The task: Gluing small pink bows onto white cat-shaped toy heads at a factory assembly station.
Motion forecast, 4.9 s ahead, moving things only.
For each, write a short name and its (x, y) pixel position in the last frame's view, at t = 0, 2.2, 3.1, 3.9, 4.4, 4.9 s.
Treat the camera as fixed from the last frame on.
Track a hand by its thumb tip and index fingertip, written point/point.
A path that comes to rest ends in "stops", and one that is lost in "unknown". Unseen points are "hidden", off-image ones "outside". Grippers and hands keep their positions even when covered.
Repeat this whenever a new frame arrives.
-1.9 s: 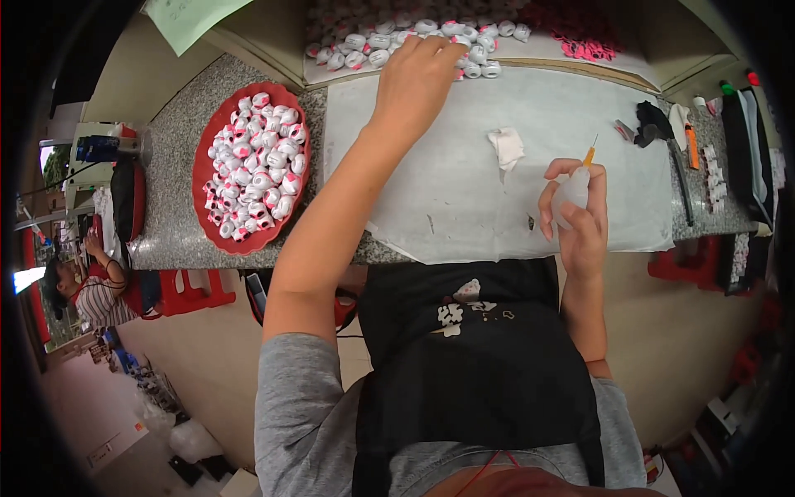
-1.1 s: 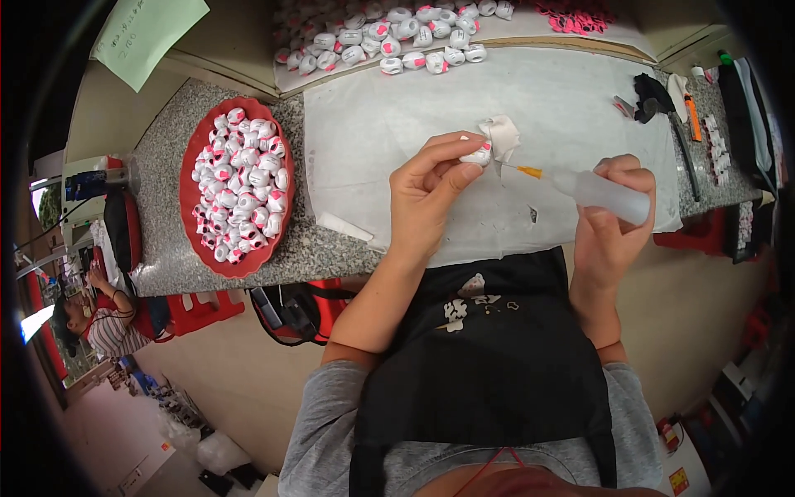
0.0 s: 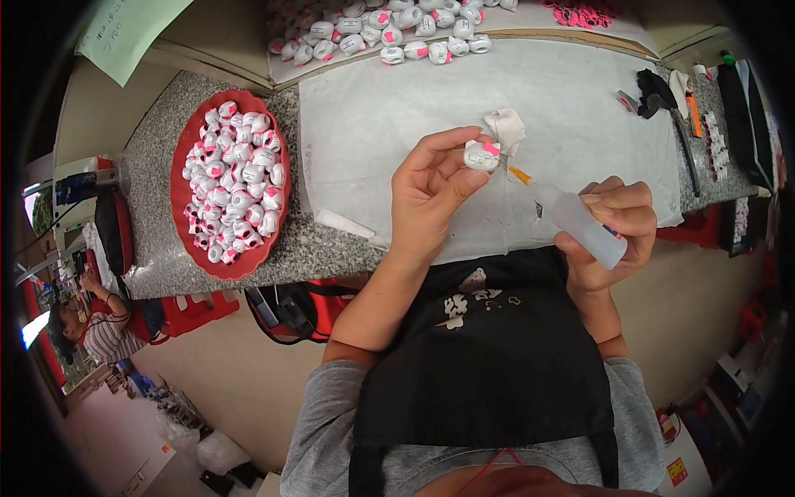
translucent glue bottle with orange needle tip: (580, 224) (582, 12) (570, 174) (550, 183) (551, 178) (550, 175)
white cat toy head: (482, 155) (471, 145) (488, 156) (495, 168) (502, 176) (497, 165)
left hand: (484, 175)/(473, 129) (477, 166)/(458, 124) (485, 174)/(480, 139) (489, 184)/(490, 149) (492, 191)/(495, 161) unknown
right hand: (542, 239)/(600, 213) (569, 17)/(581, 14) (525, 182)/(529, 171) (508, 193)/(510, 150) (508, 191)/(504, 161) (507, 183)/(501, 151)

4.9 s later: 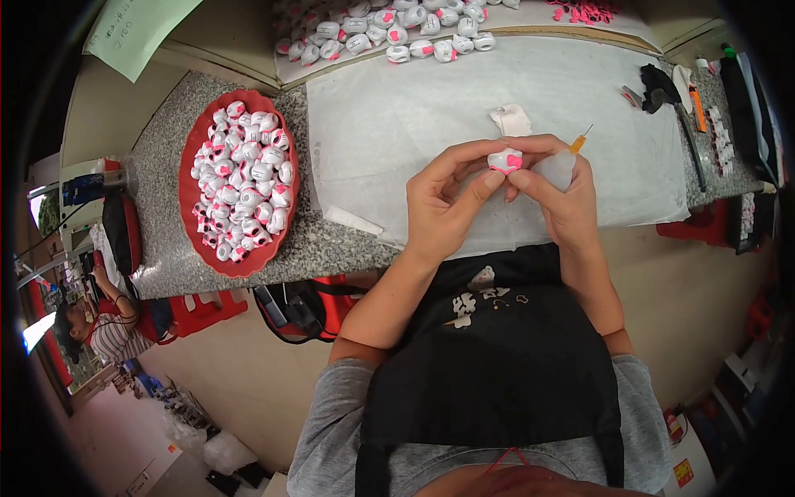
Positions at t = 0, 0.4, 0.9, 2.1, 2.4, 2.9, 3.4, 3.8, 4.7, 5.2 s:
translucent glue bottle with orange needle tip: (556, 169) (551, 169) (563, 172) (525, 142) (520, 148) (524, 150) (527, 144) (528, 140) (544, 162) (548, 162)
white cat toy head: (504, 160) (499, 168) (514, 170) (486, 145) (480, 148) (478, 147) (485, 144) (490, 142) (502, 158) (441, 131)
small pink and black toy sunglasses: (504, 171) (501, 179) hidden hidden hidden hidden hidden hidden hidden (443, 142)
right hand: (515, 178)/(508, 146) (512, 183)/(505, 154) (524, 183)/(524, 154) (496, 159)/(493, 134) (494, 161)/(489, 140) (495, 168)/(485, 149) (497, 162)/(490, 138) (503, 161)/(497, 136) (514, 169)/(508, 149) (517, 171)/(505, 141)

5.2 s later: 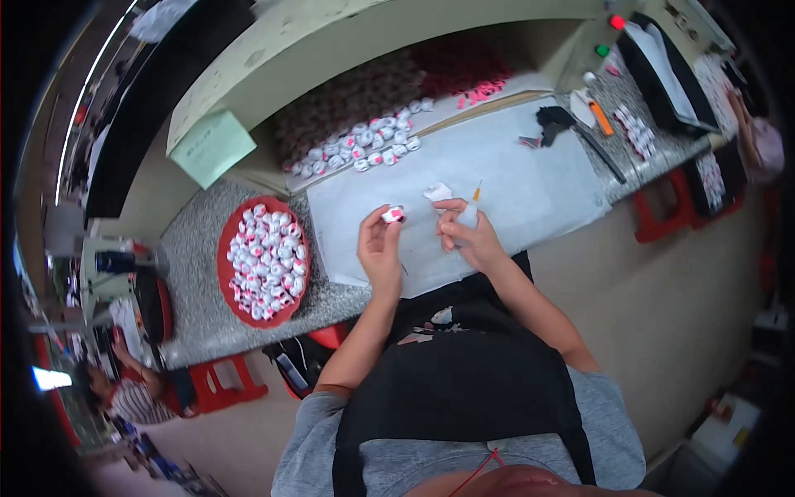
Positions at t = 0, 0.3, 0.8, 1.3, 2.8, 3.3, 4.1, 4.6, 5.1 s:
translucent glue bottle with orange needle tip: (468, 216) (458, 228) (464, 221) (477, 214) (488, 279) stops
white cat toy head: (394, 214) (254, 306) hidden hidden hidden hidden hidden hidden hidden
white cat toy head: (389, 158) (389, 158) (389, 158) (398, 165) (414, 235) (416, 238) (420, 240) stops
left hand: (392, 226)/(381, 209) (265, 303)/(248, 300) (381, 171)/(373, 160) (409, 173)/(399, 162) (421, 250)/(408, 217) (421, 253)/(408, 220) (426, 256)/(412, 224) (428, 257)/(411, 225) (432, 260)/(416, 226)
right hand: (446, 228)/(437, 210) (437, 241)/(430, 230) (462, 232)/(456, 210) (480, 225)/(463, 194) (474, 303)/(501, 267) (476, 304)/(505, 269) (470, 312)/(501, 273) stops

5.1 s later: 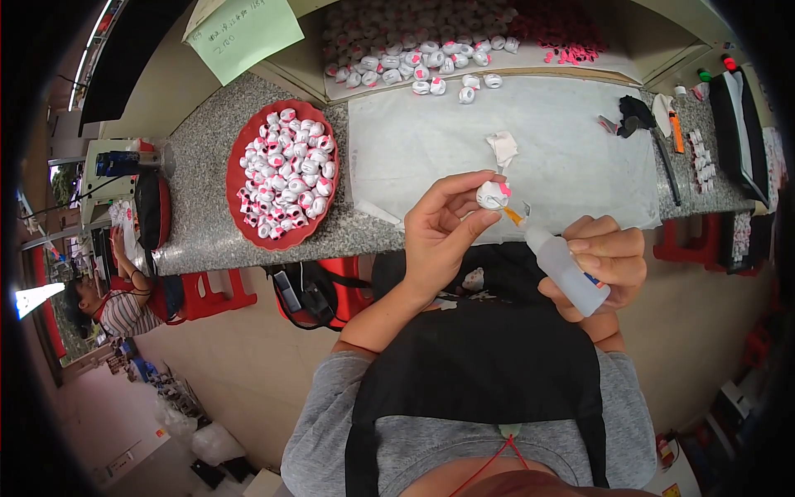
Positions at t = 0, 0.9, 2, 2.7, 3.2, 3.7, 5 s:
translucent glue bottle with orange needle tip: (565, 270) (571, 267) (593, 110) (575, 99) (557, 187) (542, 191) (530, 207)
white cat toy head: (493, 195) (495, 193) (441, 163) (450, 160) (471, 178) (481, 185) (488, 206)
small pink and black toy sunglasses: hidden hidden hidden (552, 86) (507, 191) (489, 200) (490, 218)
left hand: (493, 218)/(485, 174) (494, 214)/(485, 173) (443, 177)/(434, 148) (451, 175)/(442, 143) (473, 196)/(463, 160) (479, 202)/(476, 171) (479, 220)/(478, 192)
right hand: (528, 293)/(582, 265) (536, 285)/(587, 259) (582, 116)/(590, 96) (556, 97)/(553, 85) (518, 193)/(523, 184) (504, 202)/(509, 193) (492, 224)/(488, 188)

